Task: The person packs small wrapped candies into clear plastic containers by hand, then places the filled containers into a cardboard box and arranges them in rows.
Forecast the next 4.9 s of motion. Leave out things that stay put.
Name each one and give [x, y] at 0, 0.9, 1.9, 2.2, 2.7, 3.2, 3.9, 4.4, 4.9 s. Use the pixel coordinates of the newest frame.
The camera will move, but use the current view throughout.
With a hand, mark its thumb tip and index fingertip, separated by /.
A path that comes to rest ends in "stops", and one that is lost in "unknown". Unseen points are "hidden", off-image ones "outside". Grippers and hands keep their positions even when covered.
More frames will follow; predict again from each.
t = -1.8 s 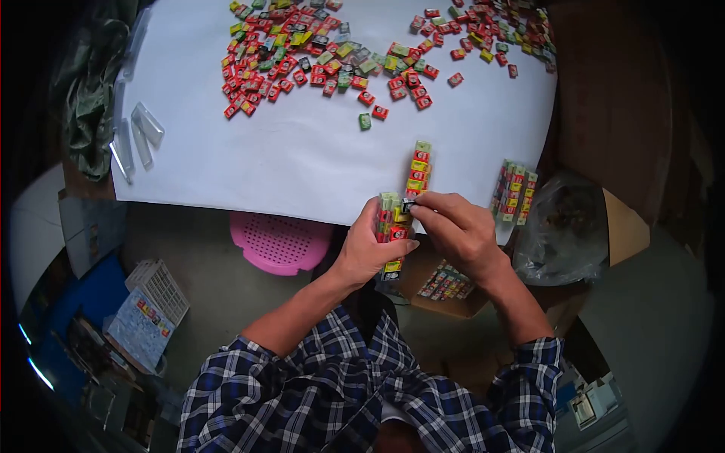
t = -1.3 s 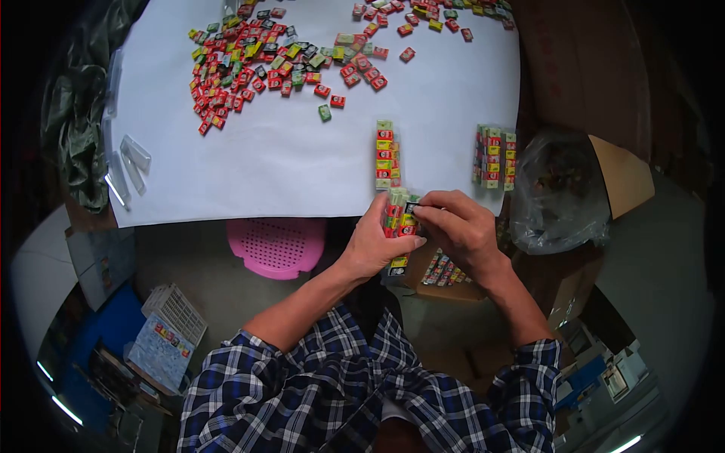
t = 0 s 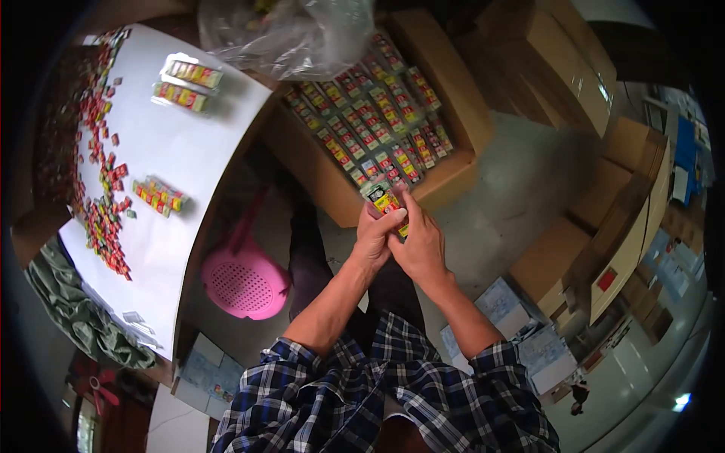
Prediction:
clear container filled with candies: [387, 208] [422, 167] [420, 154] stops
left hand: [399, 209]/[393, 184] [437, 168]/[432, 151] [406, 215]/[400, 198] [400, 225]/[394, 209] [398, 232]/[393, 216] [397, 231]/[393, 216] [392, 237]/[388, 223] [391, 240]/[387, 225] [384, 247]/[381, 232]
right hand: [390, 230]/[406, 190] [423, 179]/[439, 154] [425, 165]/[431, 143] [421, 164]/[427, 140] [417, 166]/[424, 141] [427, 157]/[432, 139] [443, 147]/[443, 128] [444, 147]/[439, 133] [431, 158]/[426, 147]

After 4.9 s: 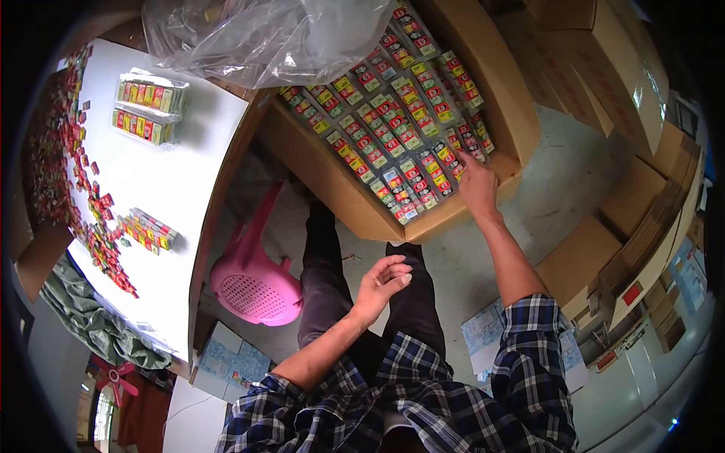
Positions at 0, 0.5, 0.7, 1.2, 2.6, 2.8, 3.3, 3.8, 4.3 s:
clear container filled with candies: [142, 127] [142, 127] [142, 127] [142, 127] [142, 127] [150, 120] [153, 122] [169, 163] [190, 171]
right hand: [468, 167]/[462, 153] [465, 168]/[460, 152] [465, 169]/[461, 153] [466, 190]/[462, 174] [188, 162]/[215, 122] [181, 160]/[207, 120] [181, 165]/[201, 128] [191, 203]/[192, 139] [211, 190]/[199, 148]

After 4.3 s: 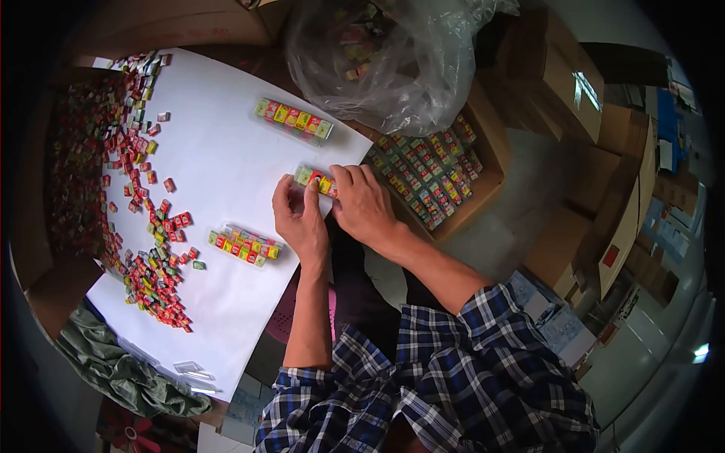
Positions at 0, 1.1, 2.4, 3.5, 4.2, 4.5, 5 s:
clear container filled with candies: [327, 185] [475, 170] [467, 173] stops
clear container filled with candies: [293, 120] [293, 120] [293, 120] [282, 123] [474, 183] [487, 169] [477, 161]
left hand: [310, 185]/[292, 176] [415, 276]/[403, 260] [436, 277]/[424, 262] [382, 290]/[369, 272] [410, 283]/[399, 268] [458, 285]/[448, 273] [474, 292]/[465, 280]
right hand: [340, 200]/[337, 168] [475, 179]/[479, 164] [471, 192]/[472, 177] [290, 134]/[284, 100] [470, 195]/[478, 172] [487, 176]/[492, 161] [476, 169]/[480, 152]

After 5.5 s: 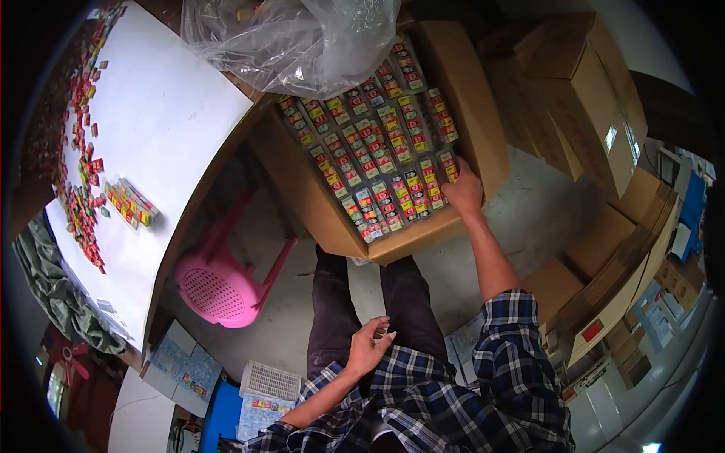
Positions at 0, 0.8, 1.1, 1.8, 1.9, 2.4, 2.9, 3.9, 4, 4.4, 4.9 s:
left hand: [391, 335]/[386, 317] [310, 208]/[319, 199] [316, 202]/[328, 191] [321, 202]/[330, 191] [320, 203]/[330, 192] [331, 229]/[330, 221] [412, 339]/[403, 320] [414, 384]/[412, 369] [411, 378]/[408, 363] [408, 360]/[403, 345] [402, 333]/[398, 317]
right hand: [445, 180]/[456, 155] [470, 117]/[463, 122] [457, 120]/[441, 125] [450, 121]/[438, 128] [450, 122]/[438, 129] [473, 127]/[470, 126] [495, 221]/[497, 214] [441, 275]/[444, 262] [438, 275]/[441, 263] [415, 270]/[416, 256] [398, 251]/[400, 230]

